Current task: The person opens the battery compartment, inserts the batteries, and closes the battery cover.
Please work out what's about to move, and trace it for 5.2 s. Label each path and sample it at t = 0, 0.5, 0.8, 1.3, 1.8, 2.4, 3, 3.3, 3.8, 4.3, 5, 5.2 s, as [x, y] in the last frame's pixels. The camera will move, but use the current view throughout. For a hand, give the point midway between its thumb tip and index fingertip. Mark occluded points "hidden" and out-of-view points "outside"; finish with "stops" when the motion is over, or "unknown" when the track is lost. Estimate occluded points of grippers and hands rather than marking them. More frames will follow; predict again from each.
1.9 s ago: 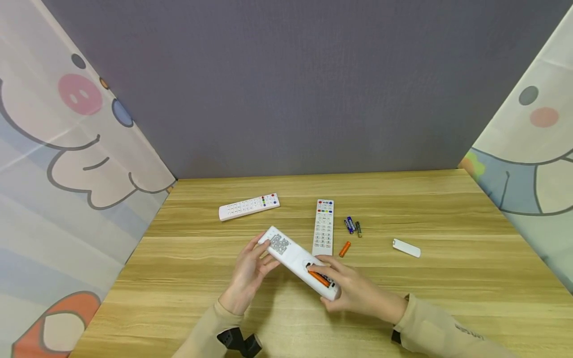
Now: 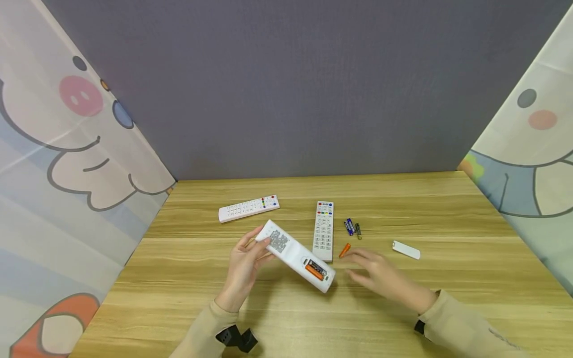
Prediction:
white battery cover: [406, 250] [406, 250] [406, 250] [401, 247] [401, 245] [402, 246] [391, 245] [383, 246] [367, 249] [351, 252] [331, 252] [326, 254]
right hand: [345, 270] [376, 250] [387, 246] [397, 249] [401, 250] [402, 252] [390, 250] [382, 250] [368, 254] [351, 257] [333, 261] [329, 264]

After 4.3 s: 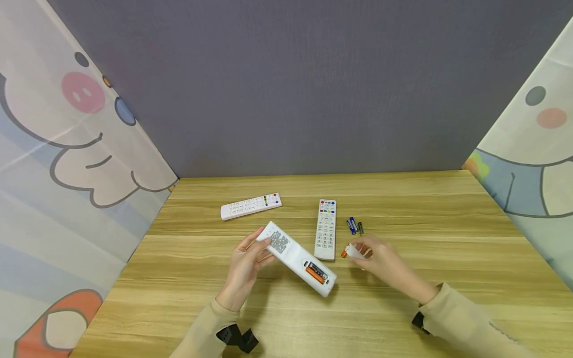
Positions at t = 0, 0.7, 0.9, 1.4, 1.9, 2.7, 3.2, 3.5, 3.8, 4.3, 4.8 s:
white battery cover: [355, 253] [336, 254] [331, 255] [325, 257] [326, 261] [323, 265] [321, 265] [320, 266] [318, 270] stops
right hand: [353, 256] [336, 261] [332, 263] [326, 268] [324, 269] [317, 271] [315, 270] [313, 276] [316, 281] stops

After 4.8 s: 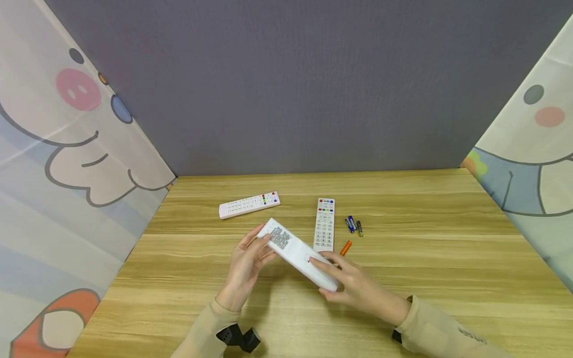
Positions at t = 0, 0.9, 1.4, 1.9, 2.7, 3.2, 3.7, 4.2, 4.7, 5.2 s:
white remote control: [298, 255] [299, 256] [297, 259] [294, 261] [276, 260] [251, 254] [223, 248] [194, 243] [187, 243] [187, 241]
left hand: [264, 235] [266, 233] [267, 234] [266, 234] [259, 229] [244, 223] [224, 217] [199, 213] stops
right hand: [314, 281] [315, 281] [312, 281] [309, 283] [335, 288] [358, 278] [370, 268] [382, 260] [394, 252] [395, 253]

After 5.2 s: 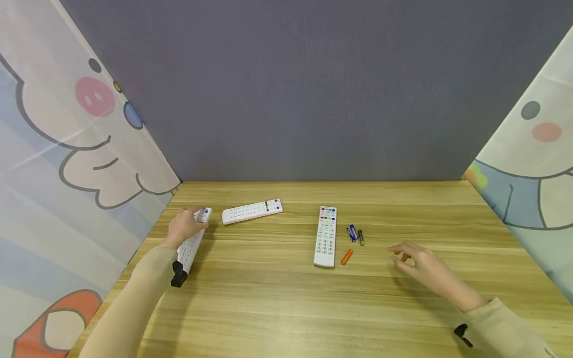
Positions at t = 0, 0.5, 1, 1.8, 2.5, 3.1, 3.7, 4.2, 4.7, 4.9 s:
left hand: [199, 217] [202, 217] [204, 219] [206, 222] [224, 211] [245, 211] [248, 213] [249, 218] [252, 222] [255, 220]

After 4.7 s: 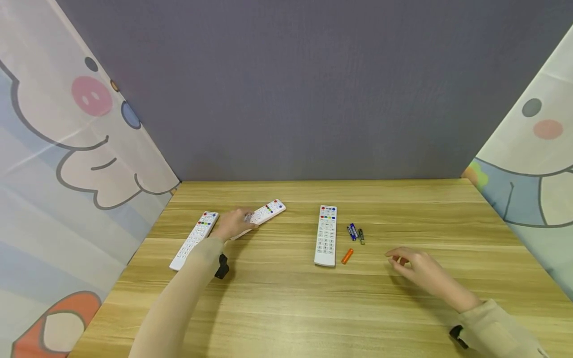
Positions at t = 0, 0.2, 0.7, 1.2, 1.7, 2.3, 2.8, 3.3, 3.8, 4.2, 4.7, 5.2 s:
white remote control: [258, 219] [260, 216] [270, 212] [275, 207] [284, 211] [295, 227] [300, 235] [301, 233] [302, 236] [302, 240] [302, 243] [303, 247]
left hand: [252, 221] [255, 220] [265, 215] [270, 211] [278, 216] [290, 230] [295, 235] [297, 236] [296, 236] [280, 227] [274, 227] [273, 231]
right hand: [393, 265] [392, 264] [388, 265] [380, 269] [366, 272] [338, 275] [329, 268] [323, 269] [323, 270] [325, 274] [328, 278] [330, 280]

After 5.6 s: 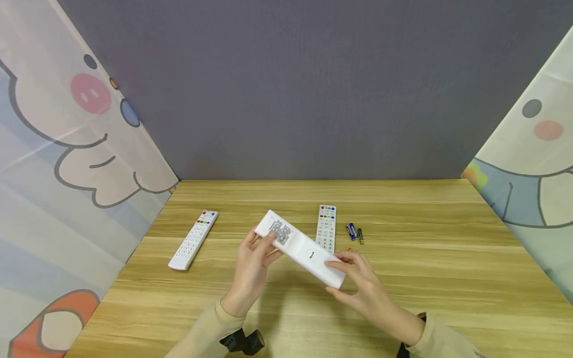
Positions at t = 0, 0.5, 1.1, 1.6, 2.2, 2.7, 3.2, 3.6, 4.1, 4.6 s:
white remote control: [301, 250] [301, 252] [303, 255] [303, 258] [300, 255] [298, 254] [298, 256] [293, 258] [282, 258] [279, 259]
white battery cover: [324, 266] [325, 271] [324, 273] [326, 277] [328, 276] [328, 273] [329, 271] [342, 251] [367, 250] [383, 250]
left hand: [270, 232] [273, 237] [276, 238] [277, 240] [273, 237] [271, 237] [270, 238] [263, 239] [254, 242] [249, 242]
right hand: [327, 282] [318, 282] [315, 282] [317, 285] [315, 280] [321, 281] [323, 274] [339, 256] [366, 254] [380, 255]

